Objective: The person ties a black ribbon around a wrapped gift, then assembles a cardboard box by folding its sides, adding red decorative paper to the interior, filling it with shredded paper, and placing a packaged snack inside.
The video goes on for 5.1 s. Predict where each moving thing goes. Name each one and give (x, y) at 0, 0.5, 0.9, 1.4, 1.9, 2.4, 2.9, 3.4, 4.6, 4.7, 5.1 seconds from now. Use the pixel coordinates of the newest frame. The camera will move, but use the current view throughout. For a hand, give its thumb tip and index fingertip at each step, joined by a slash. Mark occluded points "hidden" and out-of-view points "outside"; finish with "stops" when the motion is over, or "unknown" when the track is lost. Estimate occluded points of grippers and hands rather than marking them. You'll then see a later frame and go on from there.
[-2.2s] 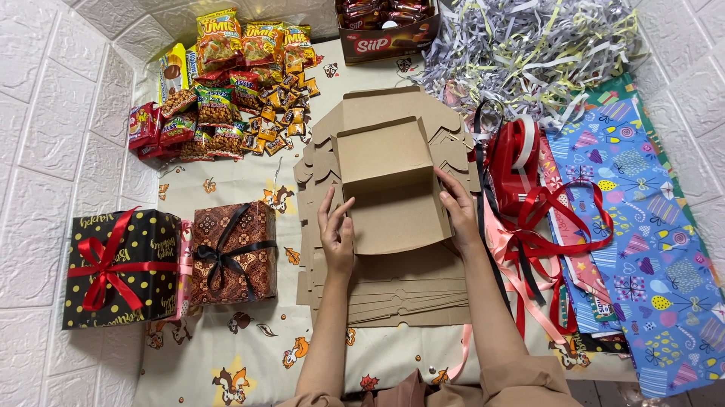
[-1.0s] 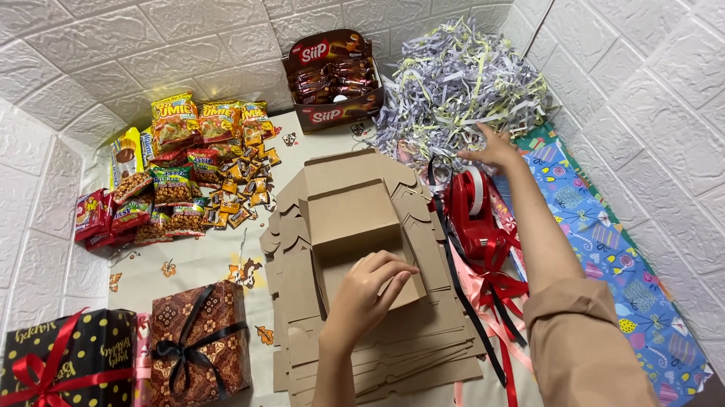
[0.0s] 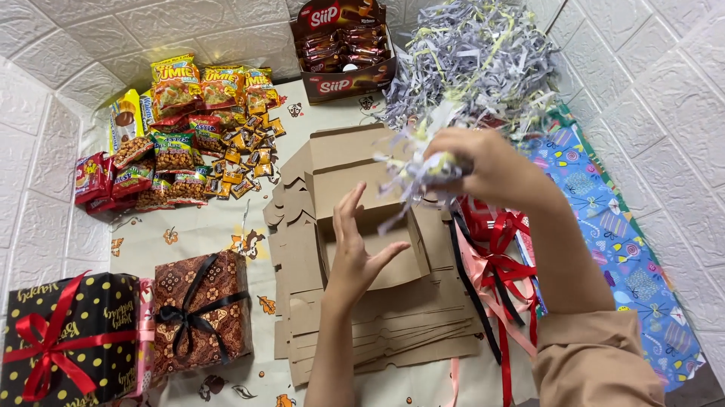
large handful of shredded paper: (428, 164) (378, 215) (358, 230) (373, 232) (374, 235) (377, 228) (377, 228) (377, 228) (377, 228) (377, 228) (368, 234)
small clump of shredded paper: hidden (494, 151) (494, 151) (494, 151) (494, 151) (494, 151) (474, 162) (442, 207) (372, 213) (368, 218) (369, 227)
left hand: (408, 244)/(361, 186) (340, 227)/(343, 214) (350, 244)/(341, 215) (357, 244)/(362, 230) (360, 283)/(380, 236) (362, 233)/(359, 208) (404, 267)/(399, 215) (364, 226)/(378, 222) (354, 235)/(349, 217) (363, 239)/(347, 203) (353, 258)/(353, 218)
right hand: (432, 191)/(429, 172) (401, 216)/(406, 200) (386, 259)/(367, 222) (392, 233)/(385, 227) (425, 227)/(421, 184) (431, 213)/(429, 207) (369, 286)/(360, 281) (436, 219)/(437, 168) (410, 212)/(400, 199) (407, 226)/(393, 206) (396, 248)/(383, 227)

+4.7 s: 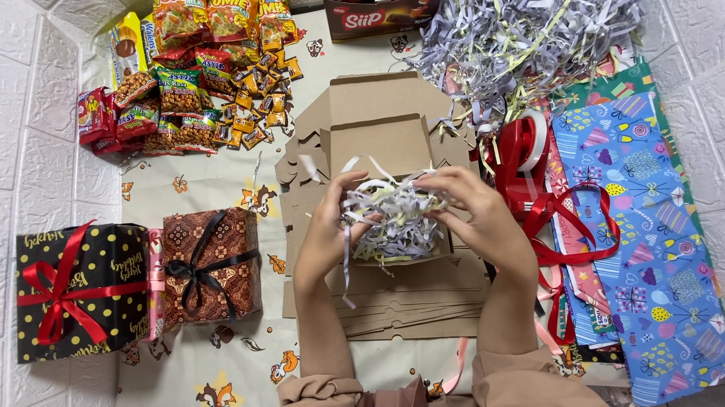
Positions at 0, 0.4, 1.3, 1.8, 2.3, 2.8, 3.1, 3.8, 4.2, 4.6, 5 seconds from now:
large handful of shredded paper: (397, 237) (391, 226) (382, 225) (389, 222) (392, 216) (392, 214) (386, 221) (396, 225) (402, 221) stops
few long lavender paper strips: hidden hidden hidden hidden hidden hidden hidden hidden (466, 119) (462, 129) (483, 143)
left hand: (383, 221)/(368, 178) (369, 236)/(373, 192) (360, 205)/(352, 179) (368, 214)/(368, 192) (349, 214)/(333, 180) (341, 216)/(343, 194) (352, 208)/(362, 186) (379, 236)/(381, 219) (378, 224)/(379, 209) (381, 221)/(380, 204) (378, 220)/(380, 199)
right hand: (435, 211)/(421, 187) (419, 231)/(407, 207) (393, 217)/(376, 206) (407, 239)/(403, 227) (391, 277)/(380, 259) (381, 258)/(379, 252) (391, 214)/(386, 213) (406, 209)/(405, 205) (448, 143)/(445, 122) (457, 136)/(462, 123) (515, 125)/(518, 117)

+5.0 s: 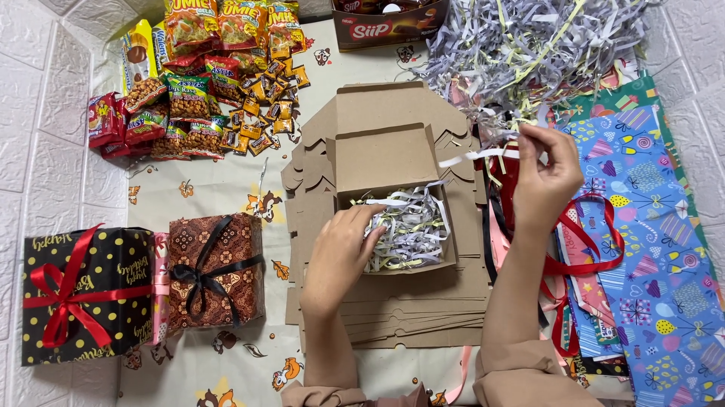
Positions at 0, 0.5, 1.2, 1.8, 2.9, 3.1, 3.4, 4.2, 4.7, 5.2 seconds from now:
few long lavender paper strips: (489, 151) (406, 235) (446, 205) (415, 217) hidden hidden hidden hidden hidden hidden
short white paper strip: hidden (429, 112) (429, 112) (429, 112) (494, 133) (507, 156) (413, 223) hidden hidden hidden
left hand: (384, 227)/(386, 206) (439, 240)/(447, 216) (386, 222)/(376, 192) (395, 227)/(393, 220) (383, 223)/(383, 203) (395, 228)/(386, 191) (411, 233)/(415, 198) (382, 228)/(387, 206) (412, 241)/(404, 187) (378, 247)/(378, 212)
right hand: (521, 135)/(525, 127) (415, 257)/(404, 244) (491, 200)/(505, 183) (438, 207)/(432, 201) (507, 136)/(509, 132) (505, 170)/(512, 164) (423, 225)/(420, 221) (470, 153)/(473, 134) (449, 241)/(433, 238) (425, 224)/(414, 208)

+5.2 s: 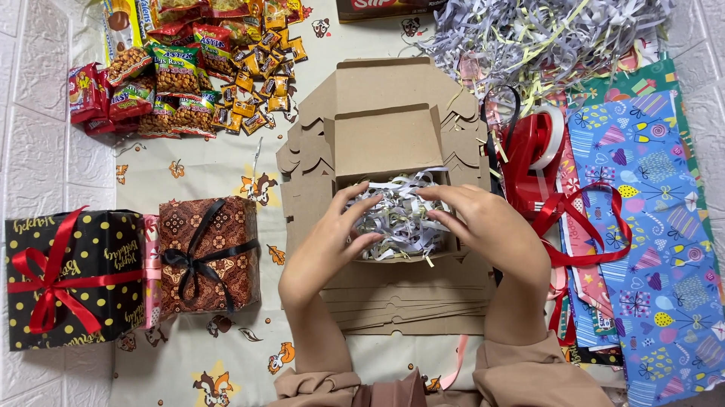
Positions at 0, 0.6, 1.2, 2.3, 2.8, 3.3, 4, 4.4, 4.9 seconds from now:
large handful of shredded paper: (400, 217) (394, 219) (388, 229) stops
yellow Choco Soes snack packet: (121, 24) (121, 24) (121, 24) (121, 24) (121, 24) (117, 23) outside (484, 165) (417, 215)
left hand: (380, 237)/(381, 199) (350, 226)/(353, 198) (359, 239)/(362, 227) (204, 277)/(215, 266) (145, 258)/(162, 242) (158, 212)/(172, 209) (172, 216)/(184, 210) (301, 252)/(310, 240) (345, 260)/(330, 226)
right hand: (431, 214)/(419, 197) (424, 210)/(406, 196) (458, 229)/(449, 199) (373, 221)/(373, 223) (132, 51)/(134, 46) (122, 38)/(119, 34) outside (525, 178)/(524, 151) (463, 228)/(466, 210)

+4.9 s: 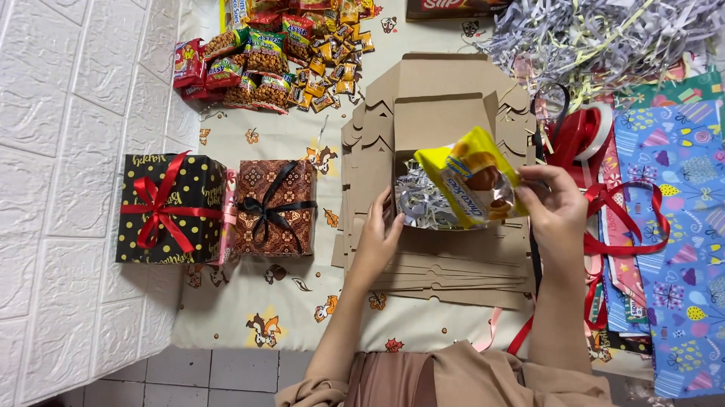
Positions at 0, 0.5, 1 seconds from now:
yellow Choco Soes snack packet: (471, 179) (436, 182) (434, 185)
right hand: (514, 187)/(519, 171) (442, 167)/(432, 165) (424, 198)/(419, 172)

